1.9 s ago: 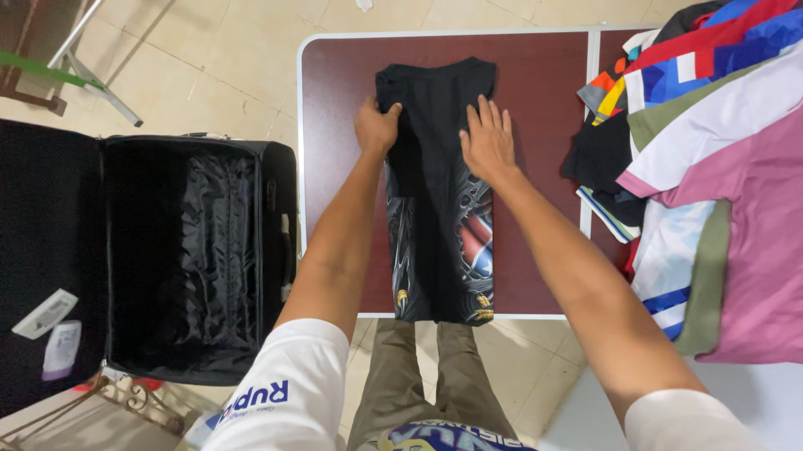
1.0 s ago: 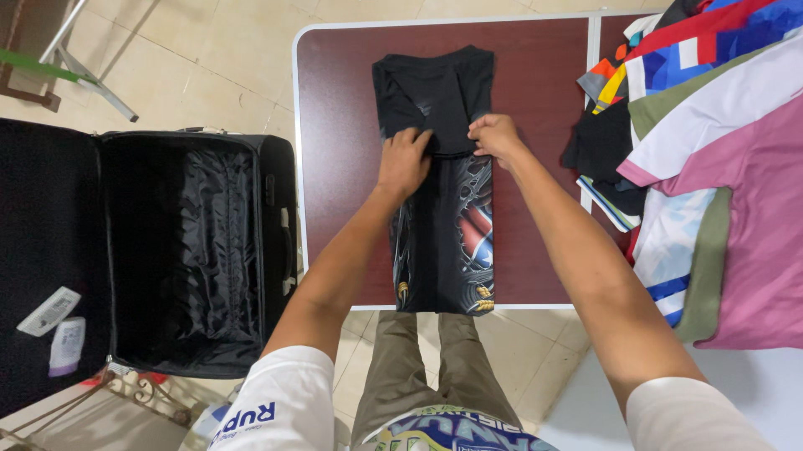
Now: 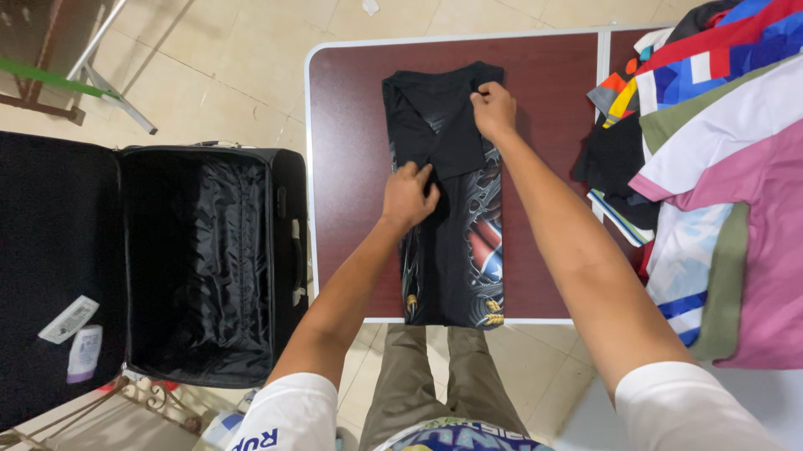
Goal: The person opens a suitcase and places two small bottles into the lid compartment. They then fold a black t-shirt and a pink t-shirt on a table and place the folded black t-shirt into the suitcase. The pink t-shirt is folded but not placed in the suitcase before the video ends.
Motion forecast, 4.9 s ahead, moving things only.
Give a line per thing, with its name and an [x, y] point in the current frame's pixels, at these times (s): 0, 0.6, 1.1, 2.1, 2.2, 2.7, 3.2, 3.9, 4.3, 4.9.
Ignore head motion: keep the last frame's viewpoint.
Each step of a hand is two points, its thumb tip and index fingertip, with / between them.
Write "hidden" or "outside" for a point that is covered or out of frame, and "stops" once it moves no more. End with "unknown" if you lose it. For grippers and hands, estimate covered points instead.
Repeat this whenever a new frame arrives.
black printed t-shirt: [447, 195] [447, 195] [446, 187] [446, 188] [447, 185] [444, 196] [448, 200] [451, 213] [457, 229] [458, 212]
left hand: [430, 183]/[428, 160] [425, 172]/[417, 152] [447, 181]/[427, 146] [433, 155]/[402, 120] [431, 175]/[395, 144] [416, 272]/[399, 267] [421, 311]/[421, 311] [416, 319]/[421, 302] [415, 342]/[424, 315] [429, 336]/[430, 320]
right hand: [472, 96]/[479, 92] [470, 159]/[485, 138] [452, 172]/[464, 136] [455, 154]/[468, 120] [457, 176]/[471, 142] [474, 261]/[495, 235] [480, 299]/[484, 293] [496, 327]/[500, 299] [512, 337]/[492, 310] [513, 326]/[502, 313]

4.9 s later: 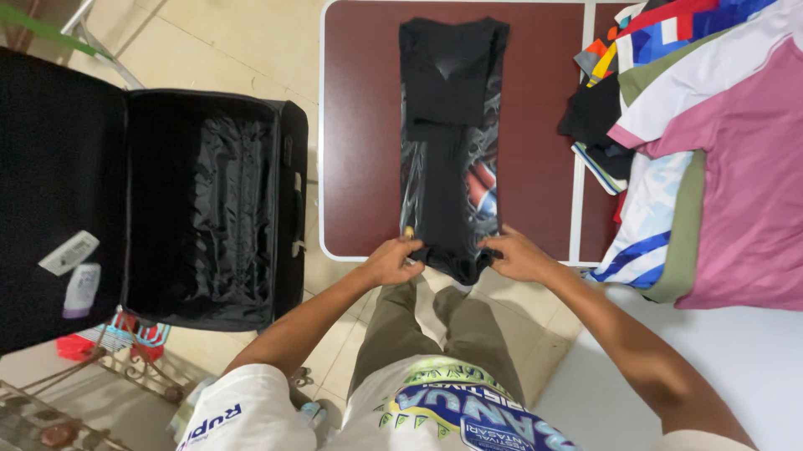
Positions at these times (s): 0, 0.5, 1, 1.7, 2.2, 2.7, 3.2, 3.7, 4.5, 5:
black printed t-shirt: [450, 148] [443, 105] [444, 98] [442, 97] [444, 89] [445, 100] [441, 131] [437, 144] [444, 129] [446, 128]
left hand: [419, 262]/[421, 249] [409, 100]/[408, 100] [408, 54]/[412, 50] [416, 60]/[410, 31] [437, 94]/[423, 63] [418, 176]/[415, 146] [416, 190]/[415, 185] [405, 214]/[406, 175] [406, 121]/[397, 133] [441, 140]/[431, 110]
right hand: [498, 259]/[488, 248] [495, 115]/[490, 114] [497, 53]/[484, 50] [472, 53]/[482, 33] [451, 85]/[473, 55] [450, 165]/[465, 125] [485, 205]/[479, 165] [491, 195]/[472, 170] [483, 129]/[491, 139] [443, 135]/[459, 105]

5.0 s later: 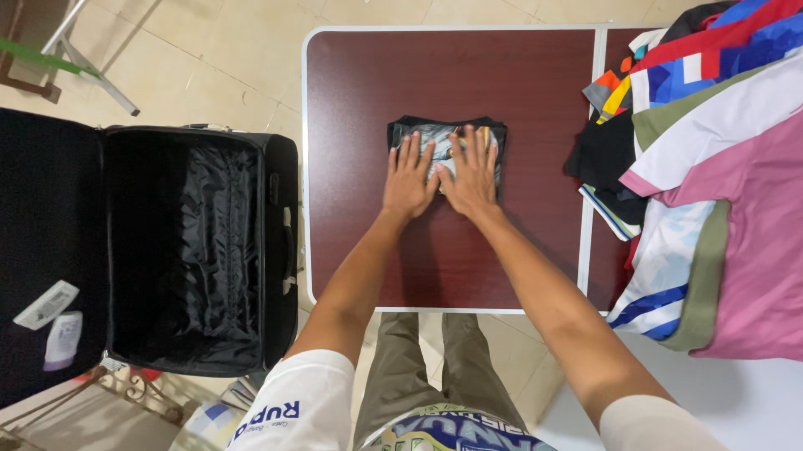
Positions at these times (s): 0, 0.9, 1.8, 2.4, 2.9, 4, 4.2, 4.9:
black printed t-shirt: [445, 157] [459, 157] [454, 186] [462, 186] [464, 214] [175, 437] [170, 435] [199, 362]
left hand: [440, 170]/[429, 136] [467, 179]/[455, 157] [432, 199]/[401, 166] [437, 193]/[409, 160] [428, 212]/[427, 206] outside outside/[168, 450] [201, 384]/[200, 381]
right hand: [442, 164]/[460, 131] [453, 187]/[463, 151] [506, 177]/[515, 177] [494, 177]/[525, 151] [504, 210]/[502, 204] [206, 388]/[198, 374] [198, 388]/[188, 377] [216, 333]/[210, 327]

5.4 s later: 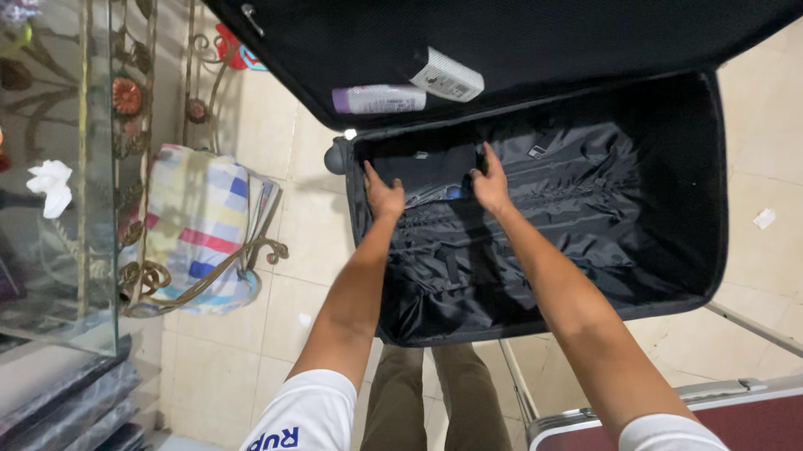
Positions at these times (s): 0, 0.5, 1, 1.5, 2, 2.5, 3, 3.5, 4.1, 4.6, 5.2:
left hand: [397, 179]/[367, 158] [424, 186]/[399, 158] [422, 180]/[396, 153] [440, 261]/[436, 240] [575, 364]/[574, 327] outside outside outside outside outside outside
right hand: [472, 170]/[482, 140] [446, 185]/[458, 153] [441, 179]/[457, 144] [562, 284]/[574, 260] outside outside outside outside outside outside outside

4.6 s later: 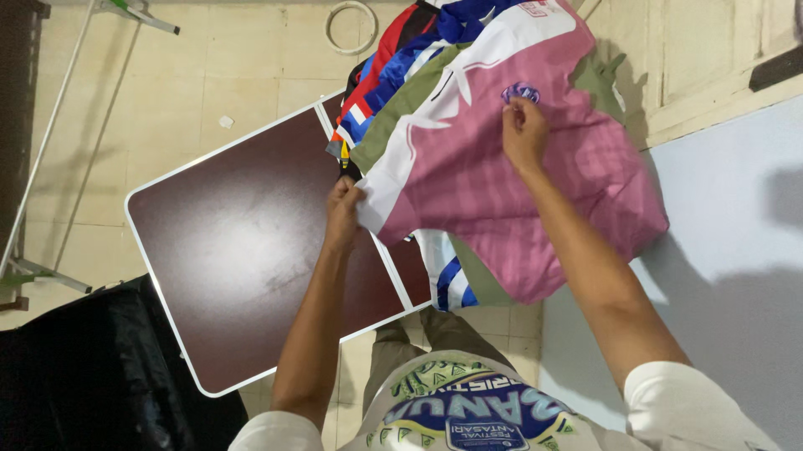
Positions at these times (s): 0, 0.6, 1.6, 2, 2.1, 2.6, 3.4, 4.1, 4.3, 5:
pink and white t-shirt: [514, 157] [495, 181] [208, 324] [199, 375] [227, 396] [247, 389] [263, 224] [280, 217] stops
left hand: [364, 192]/[356, 195] [361, 237]/[363, 241] outside outside outside outside [100, 191]/[100, 194] [183, 206]/[147, 187] [219, 230]/[171, 211] [270, 283]/[241, 259]
right hand: [505, 111]/[508, 103] [474, 87]/[466, 82] [401, 201]/[398, 194] [474, 296]/[491, 293] [520, 317]/[528, 308] [444, 231]/[444, 217] [312, 113]/[320, 102] [321, 131]/[322, 105] [311, 166]/[327, 131] [313, 254]/[320, 221]

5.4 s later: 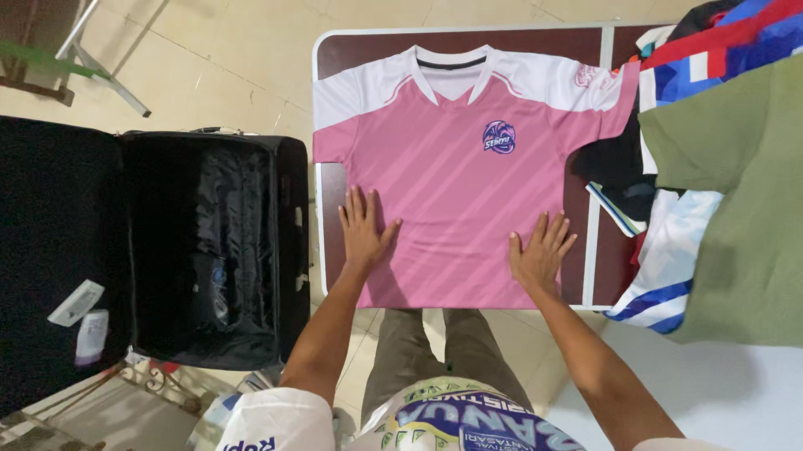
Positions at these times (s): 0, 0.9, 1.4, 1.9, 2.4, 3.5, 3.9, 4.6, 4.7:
pink and white t-shirt: [455, 182] [468, 195] [365, 181] [400, 166] [466, 176] [464, 177] [457, 181] [460, 175] [463, 175]
left hand: [398, 221]/[367, 190] [399, 316]/[401, 312] [323, 346]/[332, 340] [468, 359]/[472, 349] [564, 316]/[561, 300] [394, 138]/[354, 100] [402, 135]/[354, 96] [402, 134]/[342, 92] [400, 135]/[341, 93]
right hand: [511, 233]/[545, 209] [361, 132]/[363, 133] unknown

